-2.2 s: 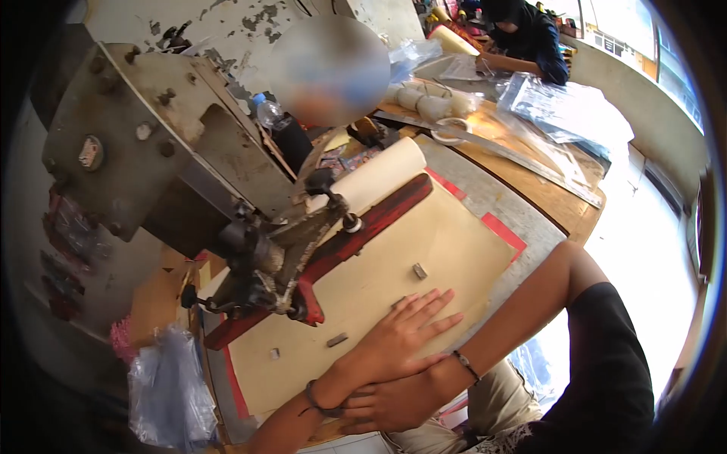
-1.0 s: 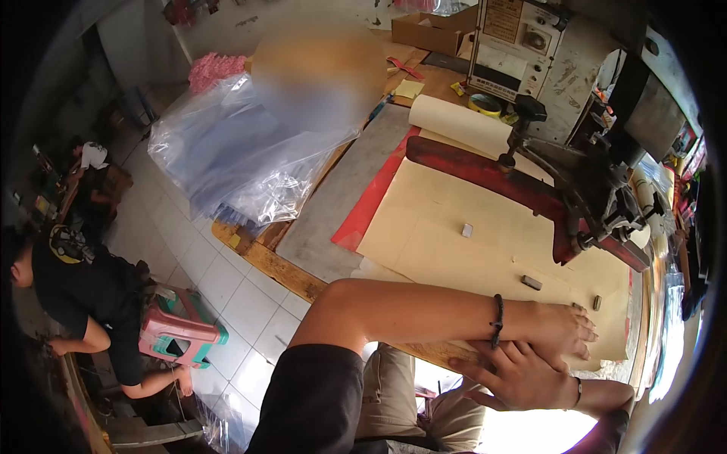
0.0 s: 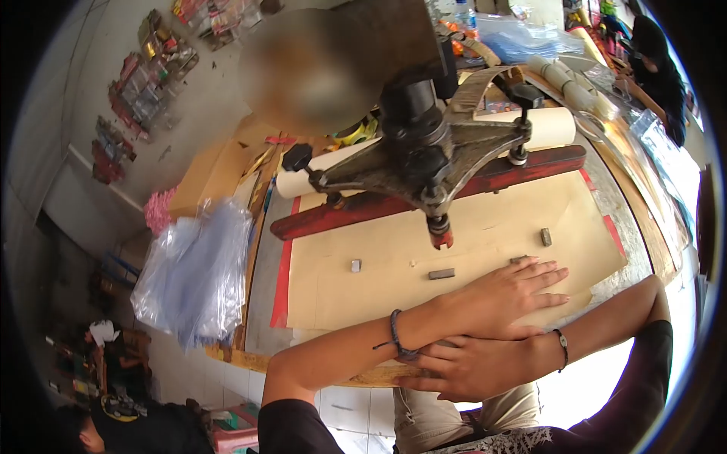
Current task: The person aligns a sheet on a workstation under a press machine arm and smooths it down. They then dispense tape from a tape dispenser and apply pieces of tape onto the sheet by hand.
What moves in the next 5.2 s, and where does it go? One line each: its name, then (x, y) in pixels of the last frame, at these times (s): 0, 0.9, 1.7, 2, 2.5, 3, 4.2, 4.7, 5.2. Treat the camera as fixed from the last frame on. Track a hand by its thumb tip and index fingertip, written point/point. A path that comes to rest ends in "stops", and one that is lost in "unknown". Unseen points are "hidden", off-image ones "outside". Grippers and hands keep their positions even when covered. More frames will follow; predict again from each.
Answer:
left hand: (538, 333)/(564, 298) (537, 334)/(563, 296) (540, 318)/(562, 295) (543, 319)/(562, 294) (542, 325)/(557, 291) (540, 314)/(556, 292) (424, 431)/(410, 412) outside unknown
right hand: (440, 392)/(400, 378) (438, 387)/(403, 378) (427, 393)/(417, 384) (426, 395)/(419, 388) (429, 414)/(422, 410) (639, 253)/(637, 244) (608, 286)/(608, 273) (513, 287)/(521, 273) (511, 289)/(522, 276)

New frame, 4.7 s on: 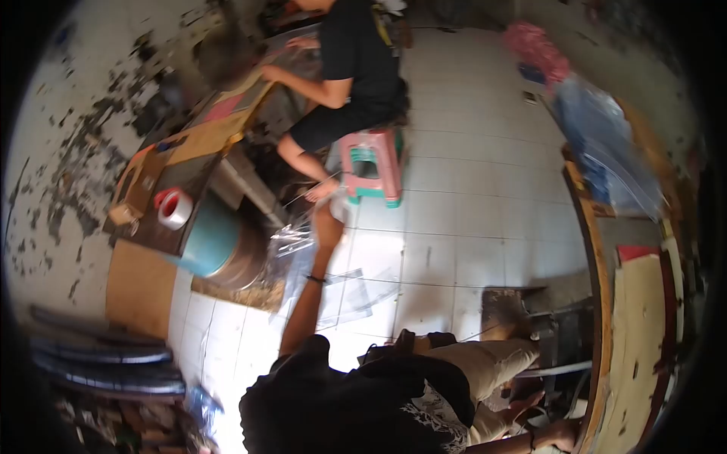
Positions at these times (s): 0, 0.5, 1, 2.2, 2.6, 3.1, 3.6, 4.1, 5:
red tape dispenser with tape roll: (173, 208) (171, 204) (192, 164) (505, 430) (488, 408) (502, 380) (493, 391) (498, 394) (500, 387)
left hand: (359, 220)/(357, 206) (189, 198)/(171, 200) (211, 166)/(192, 166) (457, 426)/(479, 429) (454, 404)/(472, 409) (440, 378)/(455, 385) (431, 379)/(456, 393) (434, 381)/(458, 394) (523, 377)/(524, 376)
right hand: (585, 421)/(586, 425) (583, 420)/(584, 426) (573, 426)/(573, 430) (494, 448)/(501, 429) (470, 427)/(496, 411) (488, 391)/(501, 381) (492, 413)/(495, 389) (496, 415)/(498, 390) (482, 399)/(511, 389)

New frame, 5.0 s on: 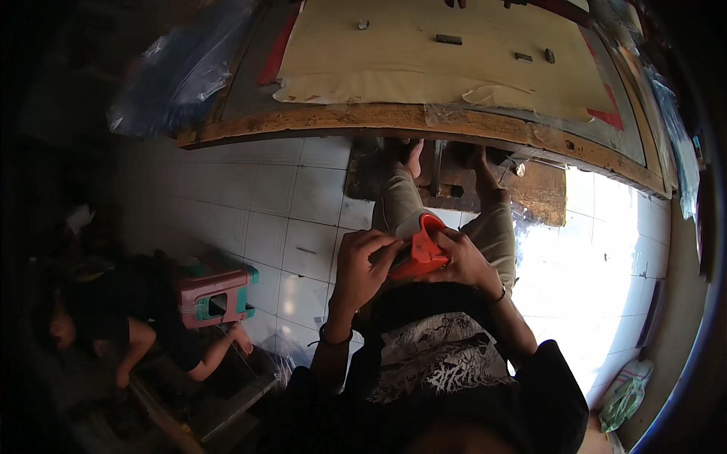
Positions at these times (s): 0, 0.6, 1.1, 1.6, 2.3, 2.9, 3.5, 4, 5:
red tape dispenser with tape roll: (420, 247) (415, 257) (432, 254) (433, 241) (415, 217) (426, 219) (462, 220) (660, 163) (646, 119)
strip of clear tape: hidden hidden hidden hidden hidden hidden (449, 208) (426, 205) (259, 73)
left hand: (396, 246)/(397, 242) (401, 269)/(400, 266) (387, 274)/(386, 271) (415, 259)/(412, 252) (389, 233)/(389, 226) (407, 228)/(405, 222) (425, 211)/(428, 214) (399, 210)/(405, 212) (234, 75)/(248, 70)
right hand: (425, 281)/(423, 239) (427, 289)/(416, 256) (440, 285)/(429, 252) (427, 265)/(442, 231) (402, 239)/(428, 209) (412, 239)/(435, 213) (460, 236)/(475, 217) (654, 176)/(664, 173) (272, 66)/(277, 34)

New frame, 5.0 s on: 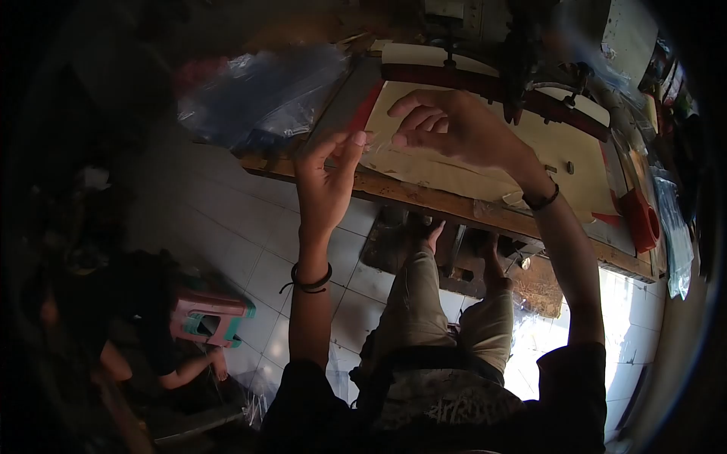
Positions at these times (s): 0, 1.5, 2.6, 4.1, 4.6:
strip of clear tape: (381, 144) (349, 117) (350, 136) (336, 156) hidden
left hand: (361, 137)/(367, 136) (343, 123)/(324, 109) (339, 140)/(336, 147) (327, 152)/(318, 150) (372, 154)/(361, 130)
right hand: (400, 146)/(399, 118) (372, 112)/(371, 105) (361, 131)/(364, 124) (350, 190)/(349, 147) (373, 170)/(364, 156)

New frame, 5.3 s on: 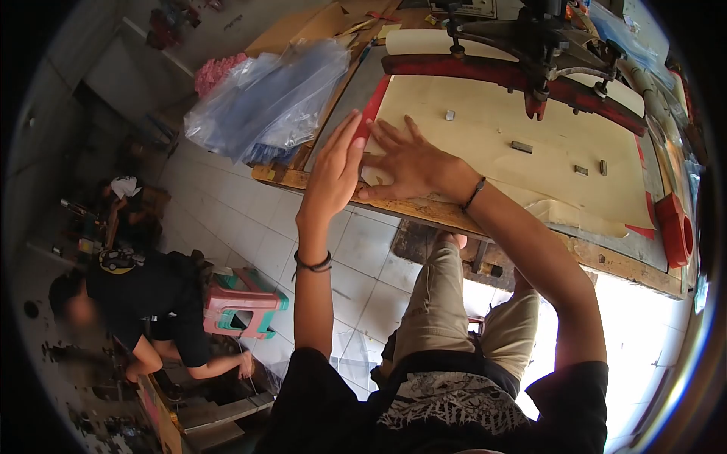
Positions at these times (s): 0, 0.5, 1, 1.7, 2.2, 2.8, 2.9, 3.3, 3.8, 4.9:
red tape dispenser with tape roll: (675, 230) (675, 230) (675, 230) (675, 230) (675, 230) (676, 235) (681, 257) (556, 345) (524, 339) (487, 353)
left hand: (360, 139)/(360, 118) (405, 159)/(402, 126) (519, 225)/(532, 186) (444, 234)/(436, 186) (457, 246)/(440, 204) (555, 270)/(561, 210) (550, 272)/(555, 225) (532, 324)/(547, 283) (516, 341)/(526, 321) (470, 326)/(471, 324)
right hand: (365, 193)/(365, 157) (419, 139)/(413, 135) (554, 227)/(555, 188) unknown

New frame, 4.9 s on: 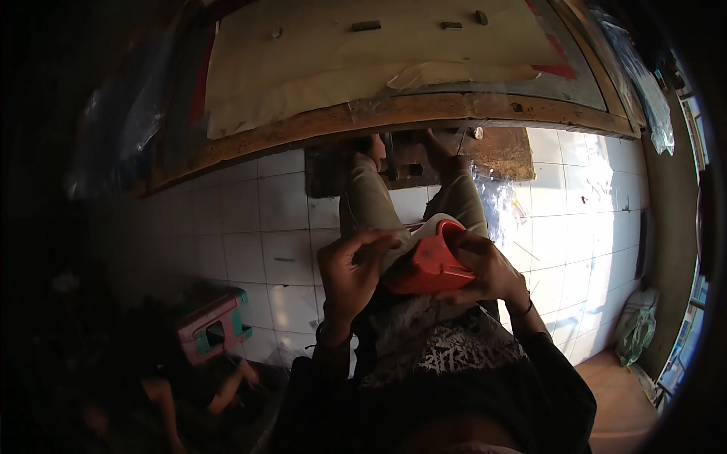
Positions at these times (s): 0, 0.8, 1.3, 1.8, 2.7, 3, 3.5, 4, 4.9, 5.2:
red tape dispenser with tape roll: (429, 259) (442, 259) (441, 248) (433, 257) (419, 235) (378, 188) (551, 200) (609, 78) (641, 80) (641, 80)
strip of clear tape: hidden (385, 240) (391, 234) (385, 232) (390, 236) (393, 238) (221, 243) (292, 199) (284, 179) (348, 195)
left hand: (389, 238)/(390, 236) (366, 223)/(368, 220) (370, 223)/(371, 220) (362, 211)/(363, 205) (387, 231)/(384, 223) (370, 221)/(368, 213) (191, 232)/(189, 228) (243, 186)/(239, 175) (230, 209)/(224, 192) (274, 227)/(267, 213)
right hand: (444, 300)/(449, 261) (450, 298)/(452, 258) (450, 285)/(455, 248) (443, 293)/(439, 249) (423, 245)/(428, 229) (347, 229)/(351, 217) (554, 228)/(556, 191) (615, 92)/(622, 79) (413, 193)/(407, 162) (356, 206)/(347, 157)

